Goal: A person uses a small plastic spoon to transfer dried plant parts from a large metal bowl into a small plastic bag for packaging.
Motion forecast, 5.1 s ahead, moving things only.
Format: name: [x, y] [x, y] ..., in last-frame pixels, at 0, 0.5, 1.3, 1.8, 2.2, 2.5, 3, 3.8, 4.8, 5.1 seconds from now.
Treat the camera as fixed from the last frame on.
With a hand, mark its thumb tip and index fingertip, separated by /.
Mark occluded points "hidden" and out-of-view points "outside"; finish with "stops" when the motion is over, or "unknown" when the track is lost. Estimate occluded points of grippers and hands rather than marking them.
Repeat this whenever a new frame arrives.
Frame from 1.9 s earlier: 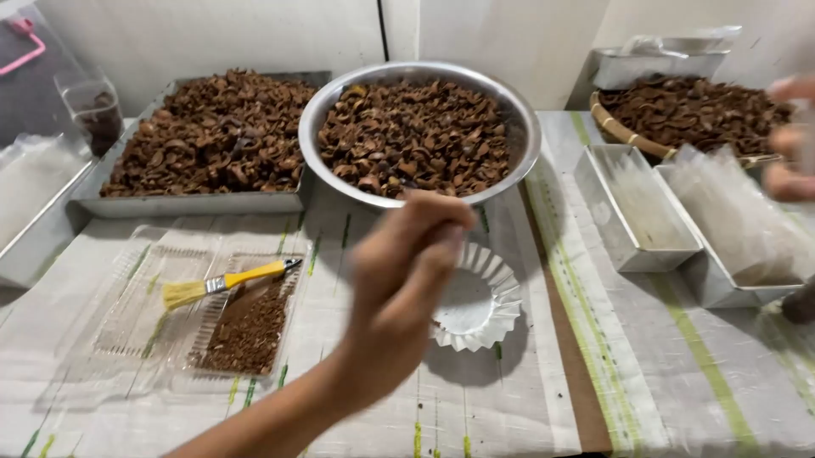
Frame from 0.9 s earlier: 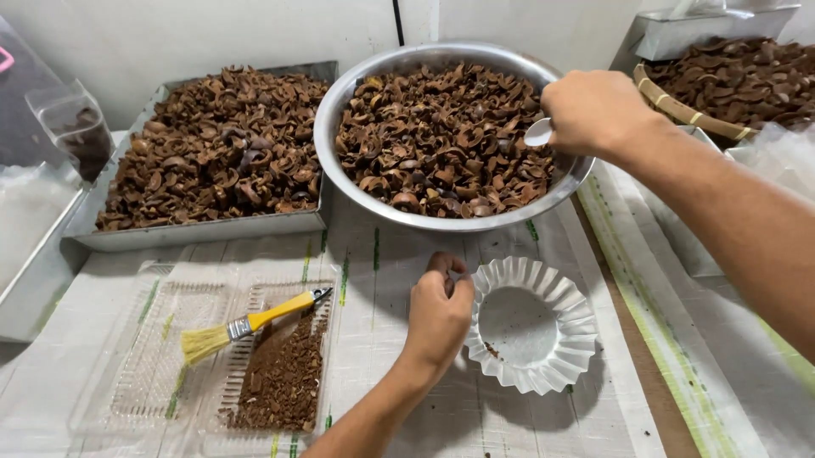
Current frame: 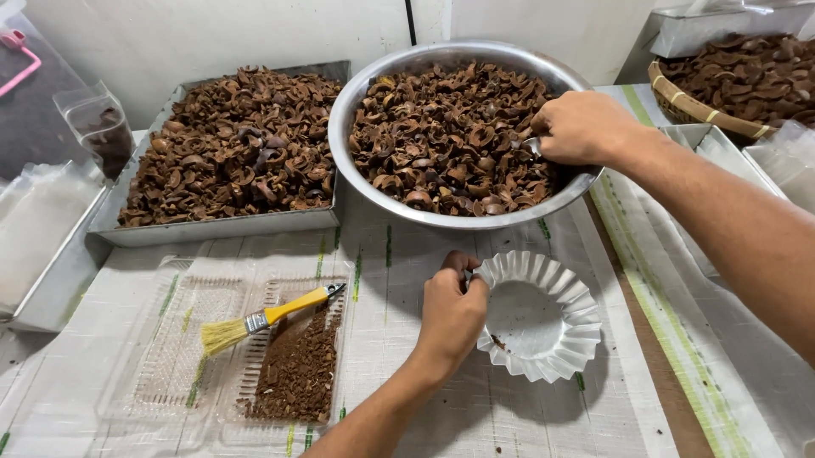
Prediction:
small white plastic spoon: [531, 145] [525, 148] [515, 153] [484, 163] [489, 166] [507, 170] [542, 276] [529, 178] [489, 166] [477, 163]
left hand: [482, 289]/[490, 284] [482, 284]/[488, 276] [480, 279]/[481, 286] [480, 281]/[482, 288] [479, 284]/[489, 279] [481, 281]/[488, 279] [480, 277]/[484, 283] [477, 286]/[477, 294] [479, 288]/[485, 285] [481, 286]/[487, 285]
right hand: [541, 141]/[550, 143] [528, 148]/[523, 149] [512, 154]/[506, 145] [499, 154]/[493, 140] [509, 157]/[495, 162] [534, 151]/[514, 155] [560, 265]/[572, 275] [539, 163]/[545, 181] [505, 159]/[483, 163] [498, 153]/[478, 161]

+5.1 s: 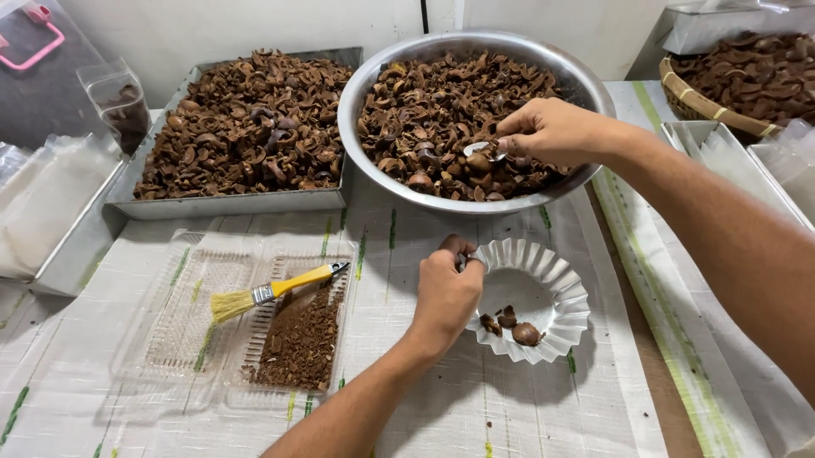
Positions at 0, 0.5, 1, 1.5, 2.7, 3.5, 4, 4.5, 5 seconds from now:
small white plastic spoon: [483, 150] [524, 180] [542, 237] [549, 137] hidden hidden hidden [475, 143] [520, 199]
left hand: [481, 269]/[487, 269] [476, 264]/[484, 267] [474, 265]/[481, 269] [475, 270]/[466, 281] [477, 270]/[483, 268] stops
right hand: [503, 141]/[484, 148] [547, 173]/[553, 199] [559, 224]/[588, 244] [579, 117]/[596, 143] [503, 155]/[518, 169] [497, 150]/[502, 163] [489, 142]/[508, 159] [484, 134]/[516, 155] [545, 195]/[582, 225]

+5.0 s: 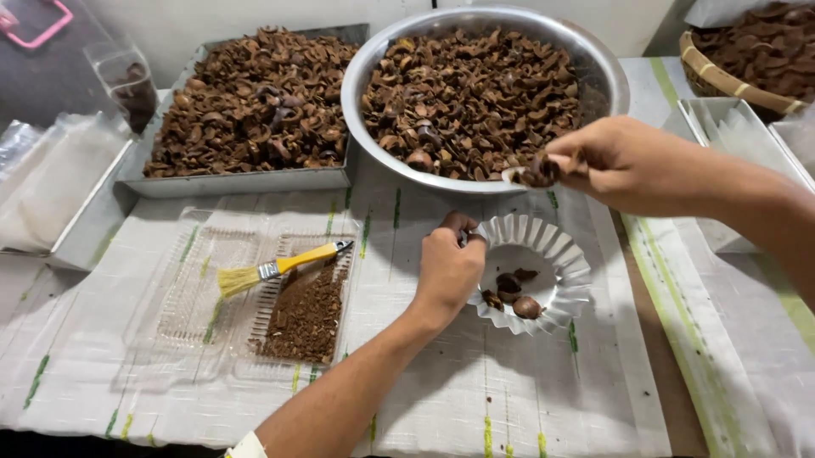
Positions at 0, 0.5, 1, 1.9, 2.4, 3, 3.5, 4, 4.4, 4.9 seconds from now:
small white plastic spoon: [525, 177] [658, 189] [539, 142] [556, 74] [513, 90] [527, 108] hidden hidden hidden hidden
left hand: [479, 246]/[485, 244] [481, 244]/[486, 246] [485, 248]/[491, 249] [491, 261]/[501, 258] stops
right hand: [551, 172]/[587, 204] [580, 226]/[585, 242] [557, 125]/[594, 157] [573, 84]/[585, 86] [539, 100]/[522, 102] [540, 115]/[534, 116] [517, 116]/[503, 118] [525, 117]/[497, 121] [519, 124]/[490, 130] [508, 130]/[490, 146]

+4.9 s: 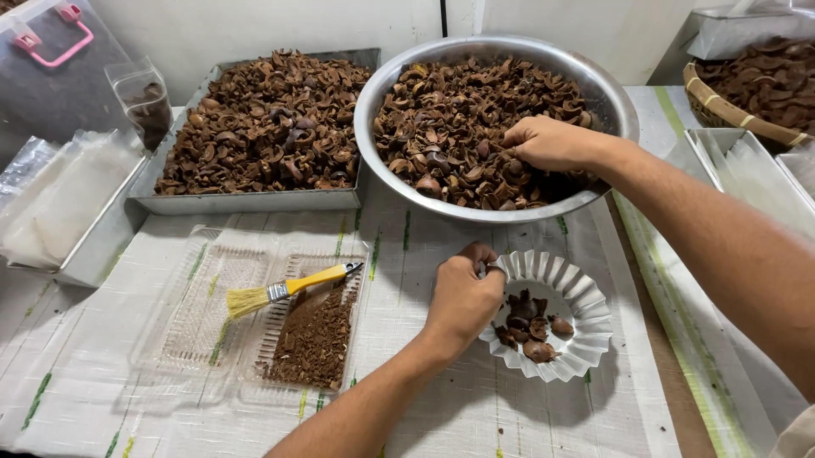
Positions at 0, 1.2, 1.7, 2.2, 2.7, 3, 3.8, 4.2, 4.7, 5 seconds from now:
small white plastic spoon: hidden [518, 130] [565, 281] [564, 164] hidden hidden hidden hidden hidden hidden
right hand: [516, 154]/[497, 170] [550, 128]/[530, 155] [595, 276]/[608, 298] [594, 166]/[616, 194] [527, 174]/[544, 183] [515, 164]/[539, 182] [521, 166]/[514, 176] [509, 172]/[508, 192] [511, 169]/[503, 191] [512, 162]/[509, 183]

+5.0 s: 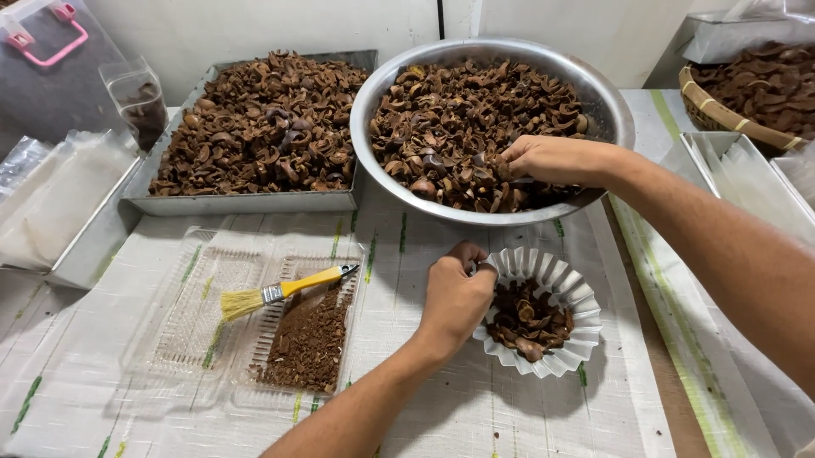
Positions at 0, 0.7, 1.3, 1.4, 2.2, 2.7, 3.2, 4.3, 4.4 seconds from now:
small white plastic spoon: hidden hidden [523, 154] [528, 165] [559, 169] hidden hidden [483, 158] [487, 158]
right hand: [509, 167]/[506, 188] [523, 155]/[494, 166] [538, 144]/[503, 161] [543, 163]/[513, 175] [588, 169]/[602, 185] [519, 170]/[536, 188] [504, 164]/[507, 185] [498, 156]/[507, 173] [498, 155]/[510, 170]

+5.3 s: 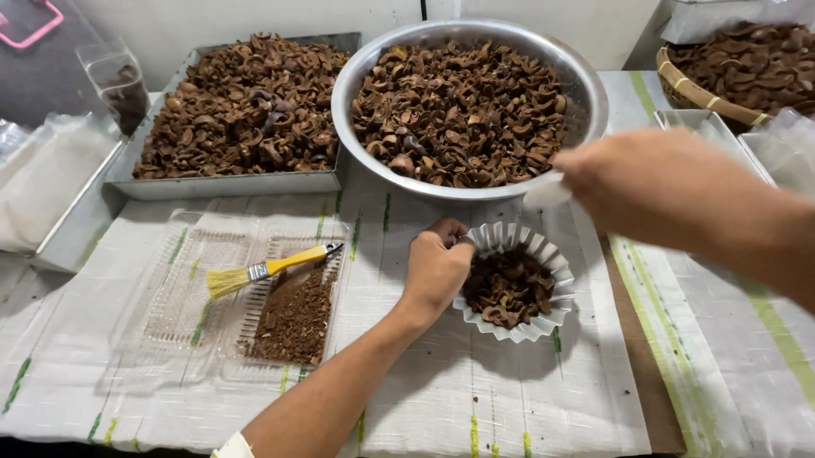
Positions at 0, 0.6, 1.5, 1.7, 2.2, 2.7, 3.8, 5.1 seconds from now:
small white plastic spoon: [548, 192] [505, 126] hidden hidden hidden [467, 122] [514, 187] hidden
right hand: [574, 187]/[586, 221] [518, 133]/[528, 137] [481, 142]/[452, 150] [485, 142]/[455, 150] [478, 134]/[454, 144] [488, 113]/[487, 139] [543, 171]/[567, 204] [487, 156]/[478, 174]

